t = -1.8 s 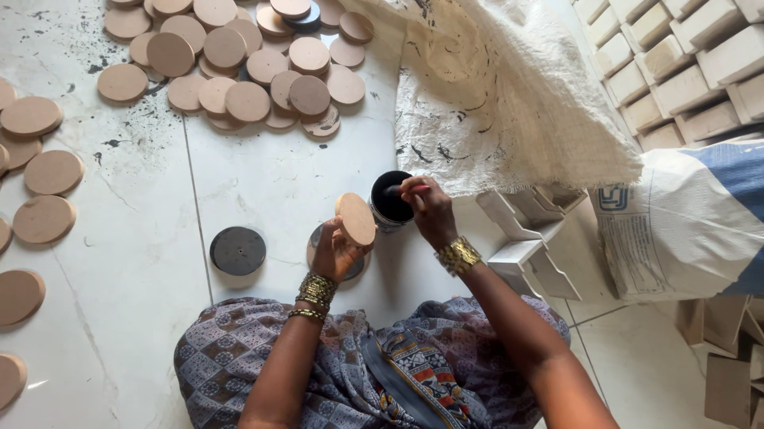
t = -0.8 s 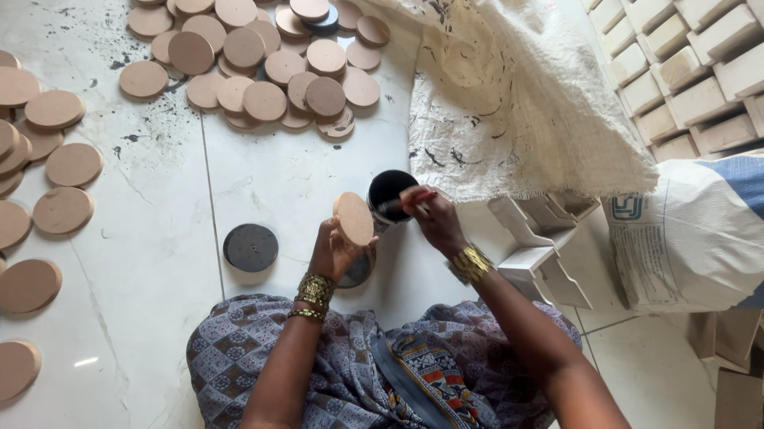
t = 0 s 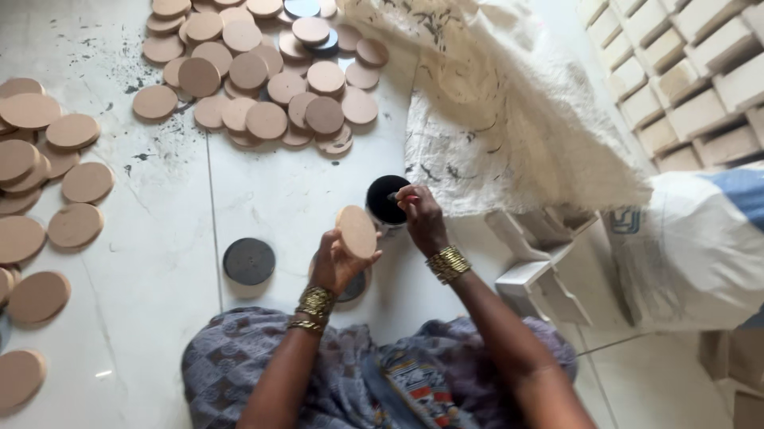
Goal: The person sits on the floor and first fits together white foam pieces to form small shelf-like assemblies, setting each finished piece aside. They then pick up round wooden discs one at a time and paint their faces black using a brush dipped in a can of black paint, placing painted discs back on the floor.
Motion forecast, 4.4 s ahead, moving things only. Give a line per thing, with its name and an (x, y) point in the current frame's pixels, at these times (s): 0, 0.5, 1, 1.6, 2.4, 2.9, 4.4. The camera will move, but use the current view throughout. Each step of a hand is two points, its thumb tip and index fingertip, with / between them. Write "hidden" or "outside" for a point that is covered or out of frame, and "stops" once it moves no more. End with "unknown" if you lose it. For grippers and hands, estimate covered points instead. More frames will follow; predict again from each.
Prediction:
round wooden disc: (356, 231) (368, 228) (333, 242) (325, 232) (346, 217) (323, 246) (334, 258)
red-handled paintbrush: (403, 197) (409, 215) (385, 216) (401, 201) (438, 188) (403, 196) (406, 201)
left hand: (334, 230)/(358, 219) (350, 225)/(370, 219) (309, 241)/(336, 228) (304, 237)/(327, 224) (330, 220)/(346, 213) (308, 250)/(324, 240) (326, 252)/(330, 247)
right hand: (401, 203)/(402, 201) (409, 216)/(412, 209) (384, 217)/(382, 214) (403, 204)/(405, 198) (450, 194)/(458, 187) (402, 199)/(403, 196) (409, 203)/(411, 198)

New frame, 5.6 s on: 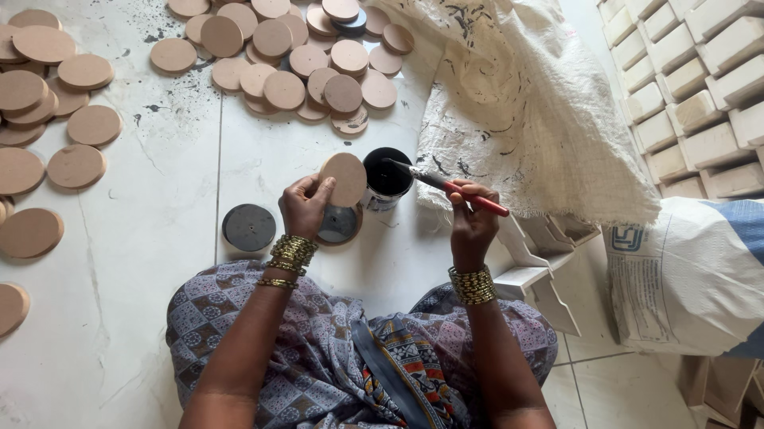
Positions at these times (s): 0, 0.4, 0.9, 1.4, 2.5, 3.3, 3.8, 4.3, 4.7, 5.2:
round wooden disc: (343, 180) (346, 172) (349, 173) (355, 177) (356, 169) (371, 170) (372, 177) (376, 178) stops
red-handled paintbrush: (444, 185) (445, 190) (462, 185) (442, 190) (467, 183) (457, 181) (464, 179) (469, 181) (476, 178) (477, 178)
left hand: (331, 180)/(325, 174) (335, 177)/(329, 171) (340, 180)/(334, 169) (346, 184)/(339, 176) (348, 176)/(343, 168) (362, 178)/(357, 170) (366, 188)/(360, 171) stops
right hand: (453, 194)/(464, 189) (456, 195)/(465, 191) (481, 191)/(490, 187) (445, 197)/(453, 194) (492, 189)/(500, 185) (488, 189)/(494, 183) (497, 190)/(505, 185) (501, 192)/(509, 186) (512, 193)/(521, 187) (513, 193)/(522, 187)

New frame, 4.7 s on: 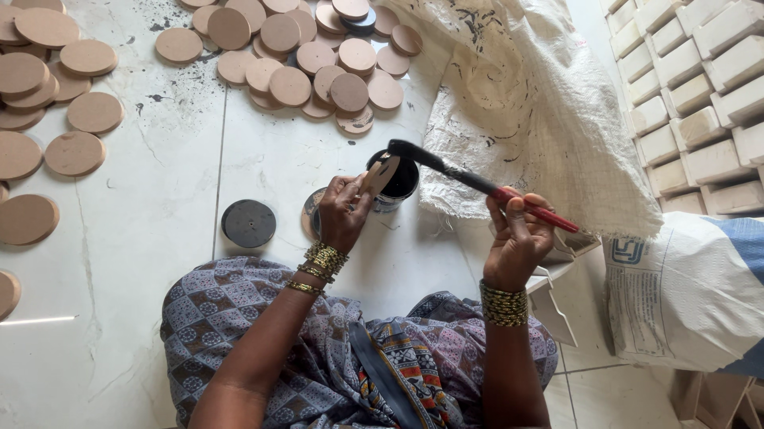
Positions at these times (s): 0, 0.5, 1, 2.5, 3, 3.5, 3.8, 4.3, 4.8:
round wooden disc: (380, 175) (382, 175) (377, 167) (384, 165) (385, 167) (375, 155) (373, 153) (372, 152) (384, 163)
red-handled paintbrush: (482, 185) (483, 184) (489, 182) (470, 186) (479, 181) (479, 189) (476, 189) (468, 191) (470, 190)
left hand: (370, 190)/(366, 170) (371, 189)/(366, 171) (362, 183)/(356, 166) (369, 176)/(369, 164) (369, 178)/(368, 166) (360, 168)/(358, 157) (359, 167)/(356, 155) (359, 164)/(357, 155) (370, 173)/(369, 163)
right hand: (517, 201)/(527, 195) (519, 201)/(527, 195) (526, 200)/(535, 196) (507, 199)/(514, 194) (512, 195)/(525, 192) (498, 201)/(513, 197) (492, 205)/(509, 201) (477, 209)/(494, 204) (484, 205)/(500, 201)

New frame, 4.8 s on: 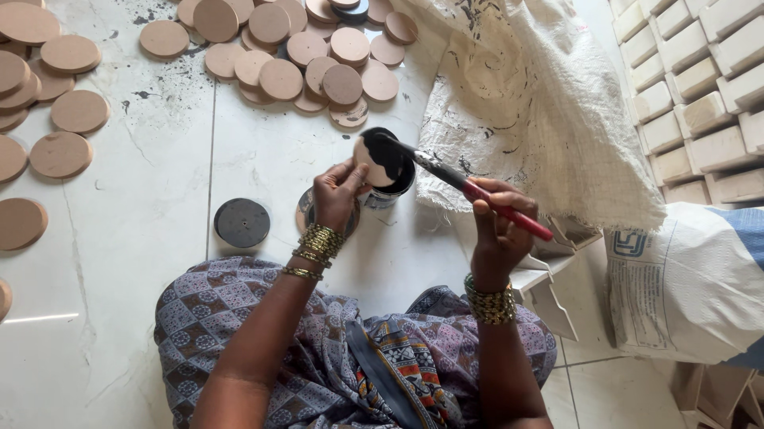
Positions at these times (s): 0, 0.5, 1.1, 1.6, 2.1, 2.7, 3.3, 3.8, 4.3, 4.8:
round wooden disc: (378, 157) (377, 154) (371, 149) (375, 153) (384, 158) (373, 153) (379, 160) (364, 141) (379, 153) (378, 150)
red-handled paintbrush: (466, 186) (482, 189) (484, 179) (484, 180) (470, 183) (482, 182) (486, 177) (478, 181) (472, 170) (462, 167)
left hand: (363, 167)/(363, 157) (361, 167)/(361, 156) (356, 162)/(355, 150) (361, 167)/(361, 155) (369, 170)/(368, 157) (357, 167)/(357, 155) (361, 174)/(362, 161) (350, 157)/(349, 146) (363, 167)/(360, 154) (363, 165)/(363, 151)
right hand: (481, 202)/(497, 197) (513, 195)/(519, 188) (519, 191)/(527, 185) (520, 191)/(528, 186) (506, 191)/(512, 185) (516, 191)/(525, 185) (521, 190)/(530, 184) (511, 193)/(519, 186) (506, 179)/(513, 171) (501, 175)/(507, 168)

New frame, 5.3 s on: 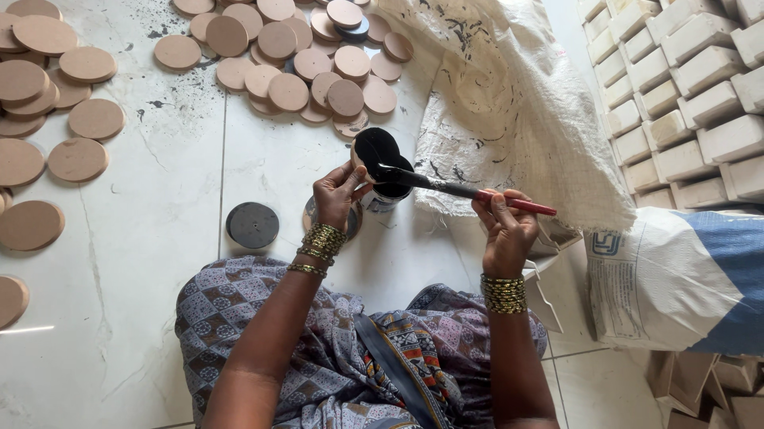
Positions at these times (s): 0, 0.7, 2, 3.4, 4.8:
round wooden disc: (376, 155) (377, 155) (390, 159) (396, 151) (396, 155)
red-handled paintbrush: (467, 192) (484, 163) (502, 183) (525, 180) (512, 183)
left hand: (362, 169)/(362, 159) (359, 166)/(362, 158) (365, 172)/(369, 159) (380, 161)/(381, 145) (380, 168)/(383, 153)
right hand: (501, 197)/(507, 191) (522, 172)/(530, 165) (542, 197)/(547, 192) (545, 196)/(564, 195) (539, 195)/(556, 193)

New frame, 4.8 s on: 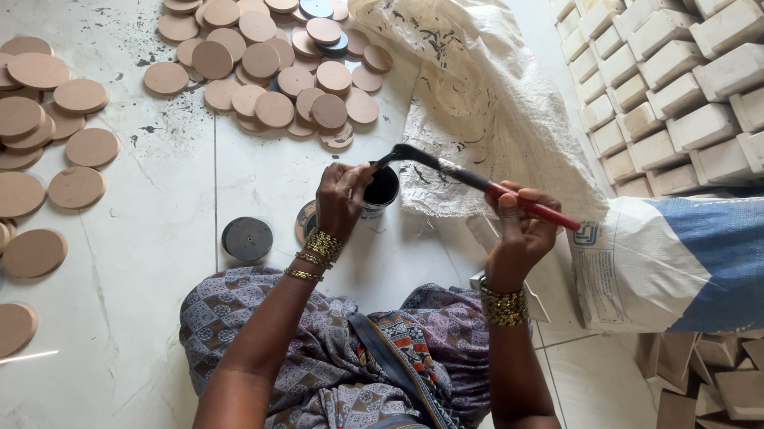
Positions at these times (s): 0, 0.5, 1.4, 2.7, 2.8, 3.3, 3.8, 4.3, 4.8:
round wooden disc: (377, 164) (371, 158) (369, 150) (369, 150) (370, 150) (362, 151) (362, 150) (368, 155) (371, 162)
red-handled paintbrush: (483, 185) (493, 168) (481, 192) (457, 195) (457, 188) (462, 196) (448, 200) (470, 196) (458, 181)
left hand: (363, 177)/(366, 163) (344, 168)/(350, 167) (353, 173)/(356, 175) (360, 166)/(363, 171) (361, 167)/(364, 171) (353, 167)/(356, 171) (353, 168)/(356, 170) (356, 172)/(353, 167) (358, 179)/(356, 174)
right hand: (508, 195)/(523, 192) (521, 182)/(536, 180) (497, 220)/(517, 216) (468, 216)/(484, 213) (471, 207)/(486, 207) (481, 213)/(494, 213) (464, 214)/(476, 212) (502, 214)/(510, 211) (488, 190)/(491, 187)

